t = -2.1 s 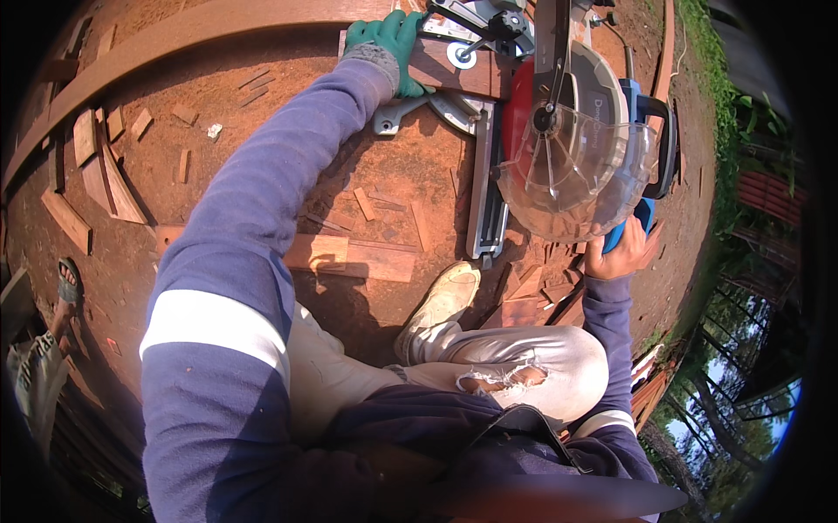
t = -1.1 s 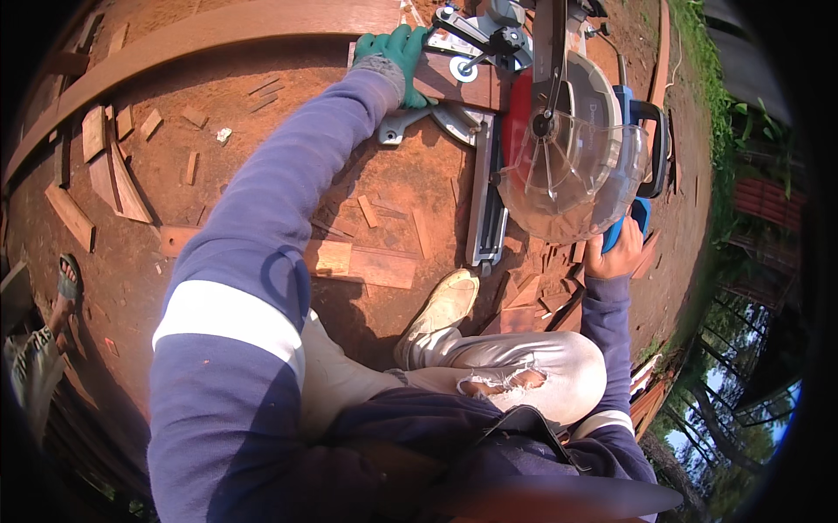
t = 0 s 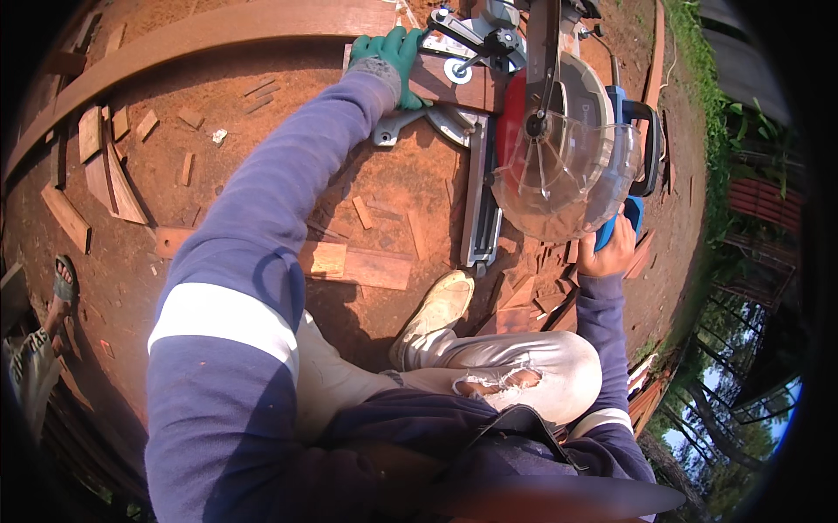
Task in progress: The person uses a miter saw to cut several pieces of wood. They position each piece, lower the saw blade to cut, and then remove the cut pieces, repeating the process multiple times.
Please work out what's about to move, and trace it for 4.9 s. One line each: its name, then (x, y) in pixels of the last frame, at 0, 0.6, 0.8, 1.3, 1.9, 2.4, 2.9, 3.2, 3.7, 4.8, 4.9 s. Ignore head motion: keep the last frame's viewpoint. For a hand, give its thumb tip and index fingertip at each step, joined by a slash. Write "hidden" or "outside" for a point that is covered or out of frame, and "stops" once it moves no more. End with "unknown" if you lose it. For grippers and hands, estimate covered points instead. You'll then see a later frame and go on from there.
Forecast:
miter saw head with blue handle and clear blade guard: (568, 144) (597, 146) (611, 139) (627, 100) (653, 114) stops
wooden plank with a hole at one end: (317, 259) (317, 259) (317, 259) (317, 259) (317, 259) (317, 259) (194, 262) (281, 216) (287, 163) (298, 154) (317, 137)
left hand: (416, 100)/(420, 28) (421, 107)/(417, 29) (418, 106)/(415, 29) (411, 87)/(409, 30) (372, 43)/(350, 35) (340, 37)/(318, 26) (201, 3)/(202, 13) (394, 71)/(380, 42) (428, 124)/(423, 77) unknown
right hand: (586, 227)/(605, 211) (664, 229)/(672, 218) (704, 219)/(705, 211) (782, 172)/(776, 158) (506, 291)/(523, 273) (320, 279)/(310, 235) (306, 271)/(306, 227) (295, 266)/(319, 233) (300, 252)/(307, 242) (309, 236)/(328, 216) (311, 232)/(330, 213)

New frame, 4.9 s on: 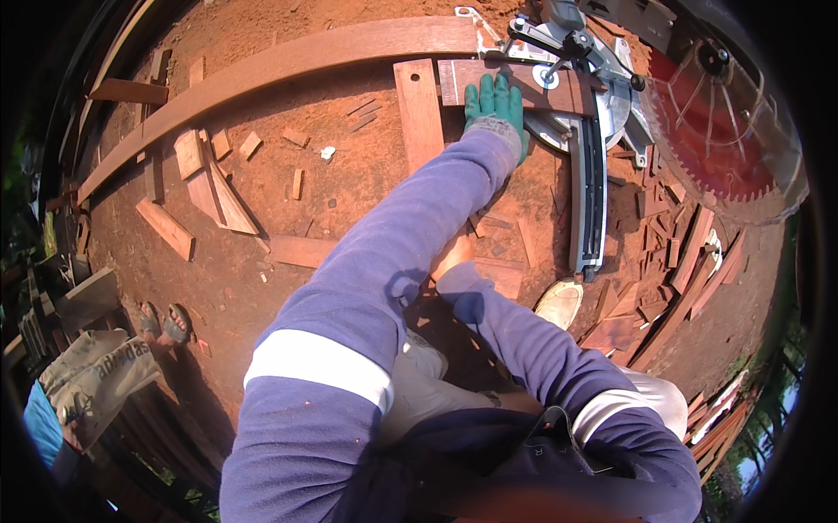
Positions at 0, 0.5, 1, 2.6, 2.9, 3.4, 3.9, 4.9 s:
miter saw head with blue handle and clear blade guard: (728, 94) (728, 94) (728, 94) hidden (682, 138) (660, 151) (661, 146) (675, 146)
wooden plank with a hole at one end: (426, 150) (403, 155) (434, 193) (486, 265) stops
right hand: (424, 243)/(441, 224) (426, 252)/(450, 220) (455, 257)/(473, 219) unknown

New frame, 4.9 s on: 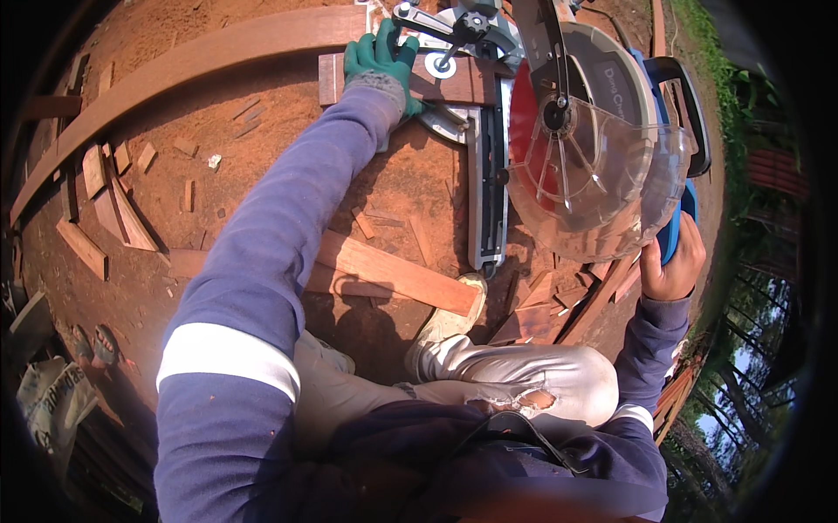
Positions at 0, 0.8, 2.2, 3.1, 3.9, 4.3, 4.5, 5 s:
miter saw head with blue handle and clear blade guard: (592, 135) (575, 135) (563, 123) (600, 120) (626, 112) stops
wooden plank with a hole at one end: (380, 268) (380, 268) (380, 268) (380, 268) (354, 212) (318, 216) (304, 200) (334, 217)
left hand: (422, 102)/(413, 39) (419, 101)/(415, 40) (419, 101)/(415, 42) (403, 106)/(406, 54) (324, 215)/(355, 191) (279, 128)/(293, 107) (244, 77)/(236, 65) (284, 75)/(267, 61)
right hand: (648, 234)/(663, 207) (606, 236)/(627, 214) (593, 220)/(613, 199) (668, 215)/(682, 195) (369, 260)/(386, 209) (297, 216)/(310, 186) (291, 219)/(304, 185) (345, 242)/(348, 199)

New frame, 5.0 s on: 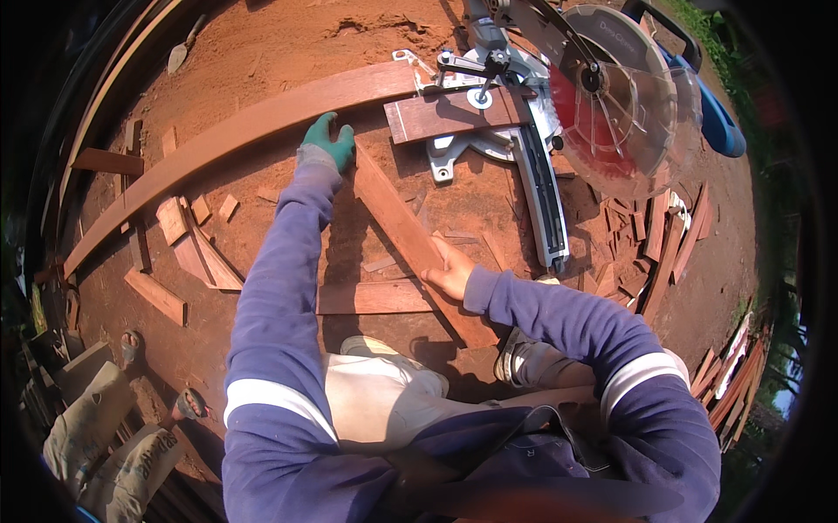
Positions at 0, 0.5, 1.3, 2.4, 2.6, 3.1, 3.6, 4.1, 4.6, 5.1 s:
miter saw head with blue handle and clear blade guard: (619, 94) (619, 94) (619, 94) (619, 94) (619, 94) (619, 94) (619, 94) (619, 94) (618, 92) (589, 128)
wooden plank with a hole at one end: (415, 245) (524, 251) (440, 259) (388, 225) (390, 221) (390, 251) (528, 244) (494, 247) (446, 261) (446, 261)
left hand: (351, 126)/(332, 117) (415, 147)/(400, 93) (353, 92)/(338, 90) (310, 132)/(307, 139) (308, 132)/(306, 139) (303, 125)/(291, 127) (421, 148)/(402, 94) (415, 147)/(402, 95) (451, 137)/(411, 84) (444, 142)/(413, 87)
right hand: (430, 262)/(426, 225) (529, 290)/(523, 251) (452, 289)/(437, 268) (378, 224)/(375, 214) (377, 222)/(373, 209) (387, 261)/(381, 246) (529, 263)/(521, 258) (492, 259)/(489, 267) (736, 104)/(727, 92) (641, 194)/(653, 173)

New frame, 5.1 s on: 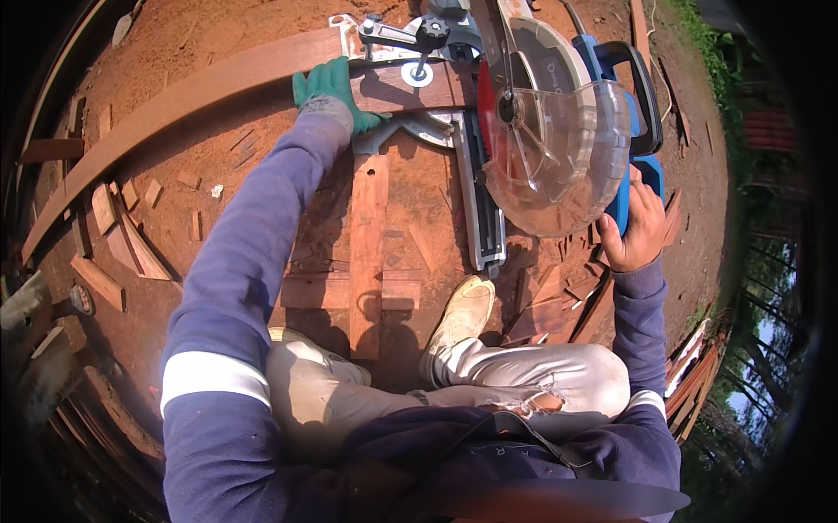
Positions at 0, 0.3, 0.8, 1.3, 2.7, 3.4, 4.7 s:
miter saw head with blue handle and clear blade guard: (550, 120) (550, 121) (560, 118) (553, 119) (574, 106) (558, 118) (550, 118)
right hand: (600, 213)/(620, 187) (597, 213)/(618, 190) (618, 207)/(635, 174) (602, 207)/(622, 182) (656, 191)/(662, 179) (612, 207)/(625, 178) (591, 207)/(605, 181)

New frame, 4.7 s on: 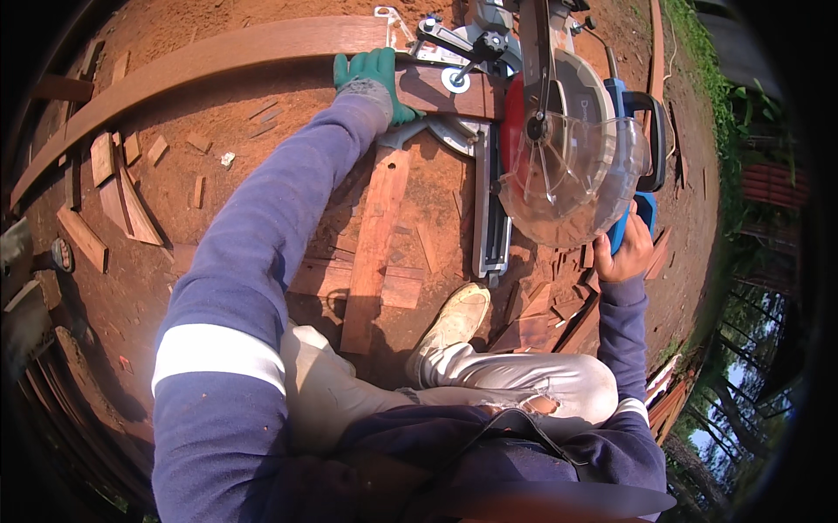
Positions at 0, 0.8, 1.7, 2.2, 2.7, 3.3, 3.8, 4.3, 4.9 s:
miter saw head with blue handle and clear blade guard: (570, 144) (567, 138) (566, 139) (591, 150) (634, 132) (641, 129) stops
left hand: (417, 118)/(388, 49) (418, 115)/(388, 50) (418, 121)/(388, 53) (408, 119)/(386, 48) (319, 109)/(318, 67) (477, 57)/(498, 34) (479, 53)/(476, 34) (483, 64)/(484, 39) (509, 75)/(509, 49)
right hand: (598, 231)/(613, 210) (594, 226)/(610, 208) (595, 224)/(610, 203) (629, 236)/(648, 211) (744, 190)/(741, 174) (705, 257)/(711, 243) (566, 235)/(569, 232) (556, 247)/(559, 248) (557, 249)/(558, 252)

